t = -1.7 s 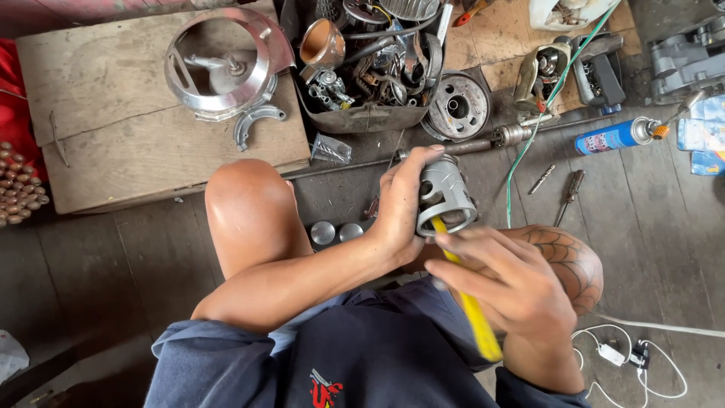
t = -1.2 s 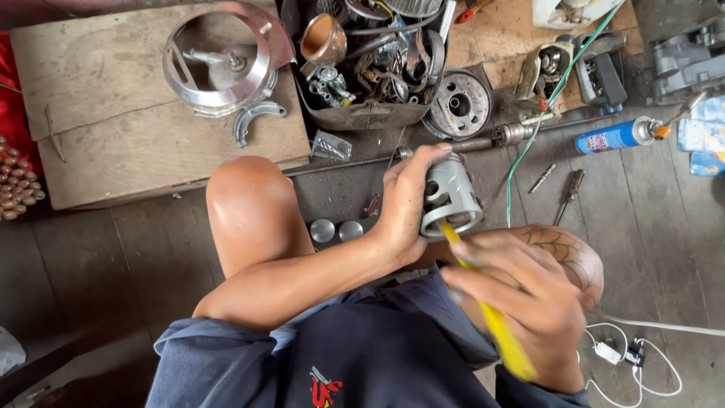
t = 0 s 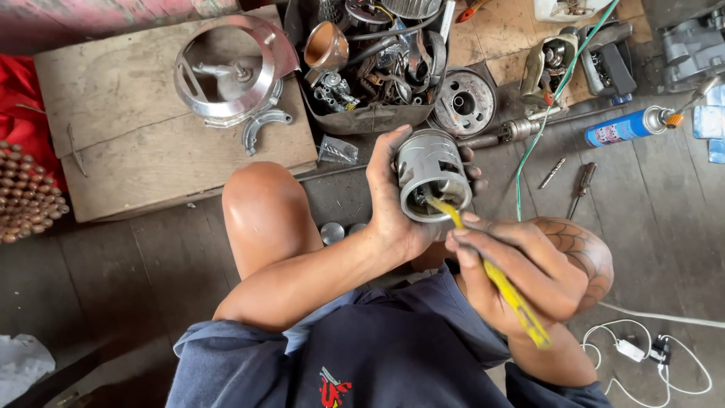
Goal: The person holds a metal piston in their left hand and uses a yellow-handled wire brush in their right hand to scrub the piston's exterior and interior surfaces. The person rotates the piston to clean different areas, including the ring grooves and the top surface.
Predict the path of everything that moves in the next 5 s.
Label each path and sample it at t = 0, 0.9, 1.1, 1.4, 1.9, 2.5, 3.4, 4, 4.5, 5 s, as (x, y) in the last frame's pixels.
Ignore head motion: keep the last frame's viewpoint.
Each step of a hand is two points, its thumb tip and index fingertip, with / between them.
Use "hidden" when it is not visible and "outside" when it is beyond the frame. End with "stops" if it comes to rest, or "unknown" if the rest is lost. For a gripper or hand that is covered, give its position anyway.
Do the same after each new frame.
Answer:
silver metal piston: (433, 176) (391, 141) (403, 148) (414, 131) (427, 145) (428, 150) (449, 145) (460, 165) stops
yellow-handled wire brush: (487, 267) (497, 236) (487, 233) (568, 233) (536, 262) (526, 270) (562, 271) (590, 269) stops
left hand: (405, 127)/(462, 149) (343, 105)/(395, 96) (355, 118)/(407, 103) (374, 81)/(397, 98) (401, 110)/(403, 113) (394, 119)/(401, 115) (441, 120)/(449, 100) (457, 138)/(464, 118) (457, 135)/(463, 121) (450, 134)/(461, 120)
right hand: (461, 239)/(462, 234) (499, 222)/(489, 225) (471, 216)/(461, 209) (563, 226)/(570, 222) (514, 252)/(524, 239) (497, 252)/(493, 236) (538, 249)/(563, 254) (557, 239)/(599, 248) (554, 243)/(608, 255) (558, 245)/(617, 269)

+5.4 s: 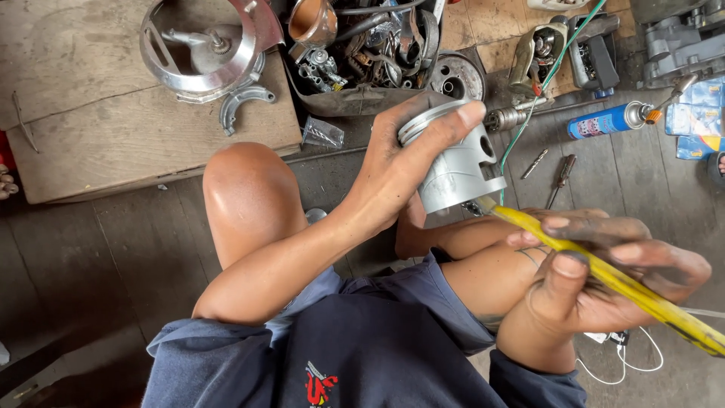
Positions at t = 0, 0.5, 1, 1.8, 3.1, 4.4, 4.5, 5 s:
silver metal piston: (455, 156) (455, 186) (447, 193) (448, 206) (458, 190) (460, 200) stops
yellow-handled wire brush: (595, 270) (578, 285) (560, 316) (584, 292) (594, 284) (588, 314) (602, 306) (601, 315)
left hand: (475, 108)/(474, 129) (486, 145)/(479, 146) (445, 165)/(476, 130) (438, 185)/(478, 142) (475, 146)/(452, 164) (472, 160)/(465, 162) stops
right hand: (574, 242)/(626, 255) (535, 256)/(599, 264) (531, 309)/(583, 317) (547, 292)/(585, 287) (600, 292)/(635, 287) (576, 291)/(603, 311) (606, 312)/(688, 315) (602, 310)/(662, 310)

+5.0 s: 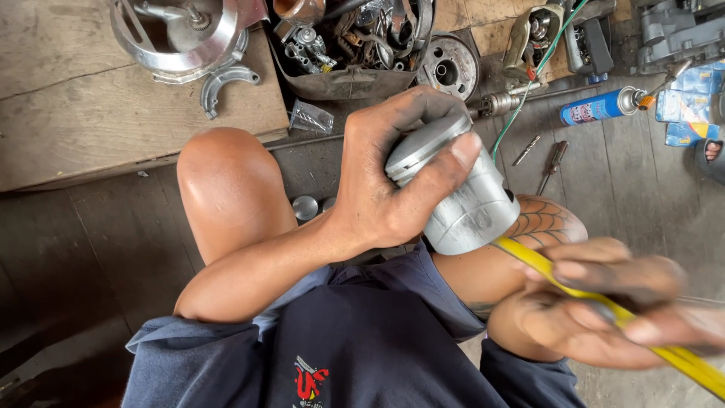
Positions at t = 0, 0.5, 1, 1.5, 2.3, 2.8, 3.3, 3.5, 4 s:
yellow-handled wire brush: (603, 306) (625, 285) (613, 297) (573, 313) (589, 306) (597, 300) (593, 296) (607, 298) (596, 308)
left hand: (469, 140)/(461, 139) (483, 118)/(429, 156) (502, 157)/(455, 177) (492, 139)/(437, 166) (492, 144)/(440, 172) (500, 148)/(440, 171) (500, 147)/(444, 169) (495, 140)/(437, 170) (487, 127)/(427, 166)
right hand: (603, 301)/(669, 302) (678, 310)/(710, 302) (618, 306)/(686, 284) (586, 327)/(614, 330) (576, 289)/(617, 303) (558, 273)/(615, 296) (544, 278)/(607, 285) (591, 274)/(629, 294) (584, 298)/(633, 315)

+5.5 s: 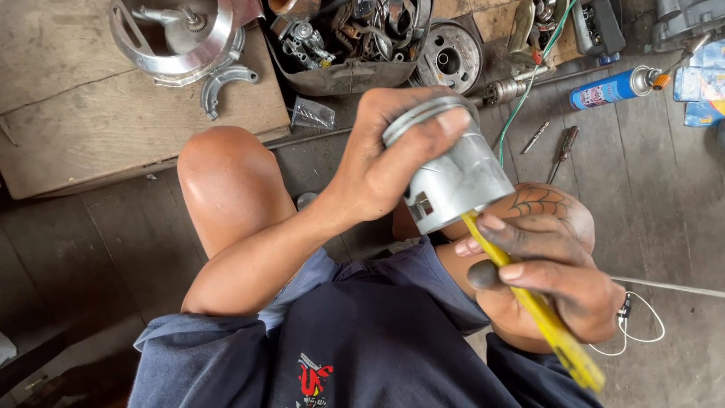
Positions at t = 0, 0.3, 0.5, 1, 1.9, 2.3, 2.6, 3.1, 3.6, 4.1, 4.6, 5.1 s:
silver metal piston: (449, 165) (450, 159) (465, 173) (465, 166) (465, 108) (437, 69) (390, 136) (362, 176) (388, 160) (468, 147) (450, 149) (466, 173)
yellow-handled wire brush: (521, 289) (519, 288) (565, 294) (565, 283) (573, 233) (582, 204) (533, 237) (459, 301) (472, 305) (536, 304) (510, 284) (526, 279)
left hand: (460, 119)/(434, 156) (463, 125)/(477, 135) (482, 137)/(476, 145) (480, 125)/(473, 142) (479, 60)/(501, 65) (450, 4)/(466, 31) (385, 93)/(419, 74) (337, 146)/(411, 116) (361, 126)/(434, 96) (467, 107)/(524, 104) (463, 104)/(447, 141) (489, 107)/(441, 163)
right hand: (474, 265)/(515, 272) (475, 268)/(512, 278) (522, 257)/(562, 271) (526, 241)/(560, 262) (540, 220)/(542, 201) (562, 205)/(586, 212) (508, 235)/(512, 221) (435, 315)/(426, 274) (441, 287)/(430, 264) (498, 270)/(489, 258) (473, 275)/(470, 237) (481, 261)/(481, 231)

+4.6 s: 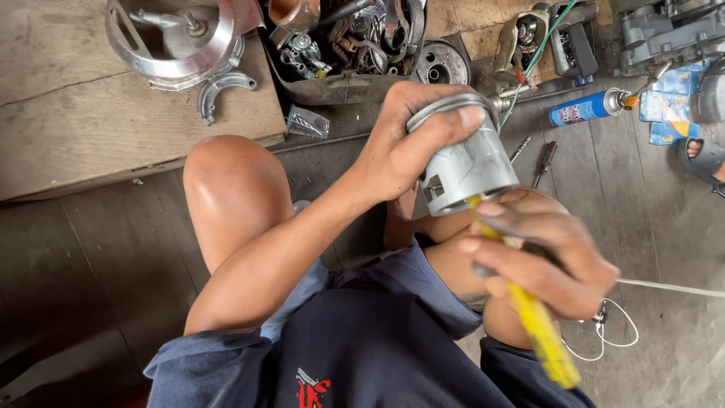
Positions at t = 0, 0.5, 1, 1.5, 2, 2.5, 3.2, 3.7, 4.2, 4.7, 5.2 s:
silver metal piston: (462, 155) (475, 179) (477, 179) (476, 176) (472, 172) (468, 174) (473, 179) (482, 167) (473, 168) (461, 168) (456, 161)
yellow-handled wire brush: (515, 283) (532, 278) (560, 245) (608, 255) (554, 291) (523, 303) (571, 301) (599, 273) (609, 277) (586, 265) (577, 261)
left hand: (478, 114)/(458, 148) (497, 118)/(451, 169) (492, 120)/(451, 163) (487, 112)/(498, 142) (489, 116)/(435, 161) (497, 134)/(453, 167) (498, 142)/(454, 169) (485, 107)/(445, 165) (472, 103)/(481, 148) (430, 119)/(486, 139) (428, 111)/(480, 132)
right hand: (479, 277)/(477, 240) (489, 262)/(487, 234) (514, 212)/(521, 196) (599, 229)/(600, 245) (529, 309)/(566, 321) (525, 283)/(482, 273) (564, 319)/(563, 297) (615, 309)/(615, 277) (659, 316)/outside (586, 253)/(642, 259) (564, 243)/(604, 258)

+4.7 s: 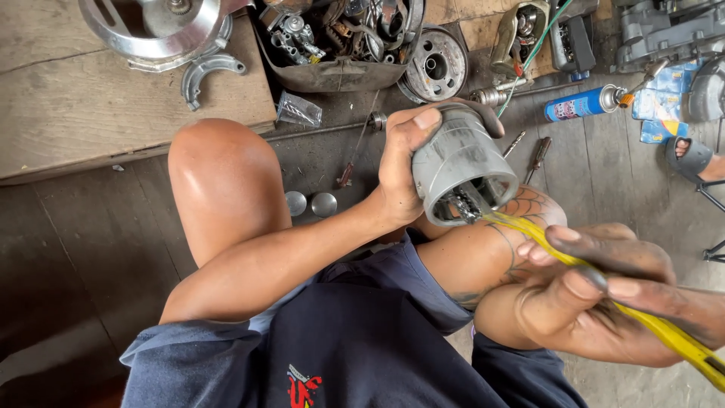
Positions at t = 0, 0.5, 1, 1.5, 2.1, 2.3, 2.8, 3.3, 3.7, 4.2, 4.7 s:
silver metal piston: (463, 167) (458, 159) (493, 133) (465, 156) (413, 175) (390, 159) (385, 207) (390, 187) (399, 184) (391, 184) (401, 138)
yellow-handled wire brush: (595, 278) (587, 275) (650, 242) (631, 230) (575, 211) (577, 175) (533, 156) (545, 159) (523, 179) (521, 178) (594, 153)
left hand: (433, 113)/(491, 136) (430, 104)/(484, 128) (469, 85)/(478, 121) (454, 182)/(444, 135) (424, 215)/(413, 138) (375, 146)/(399, 124) (362, 156)/(415, 151) (347, 152)/(407, 143) (356, 154)/(416, 144) (343, 148)/(413, 143) (375, 118)/(382, 101)
right hand: (596, 265)/(655, 273) (575, 256)/(615, 272) outside/(705, 273) (690, 276)/(711, 247) (613, 218)/(633, 193) (688, 173)/(626, 149) (555, 152)/(574, 111) (569, 152)/(591, 129) (548, 177)/(559, 150) (542, 173)/(562, 141) (630, 155)/(646, 124)

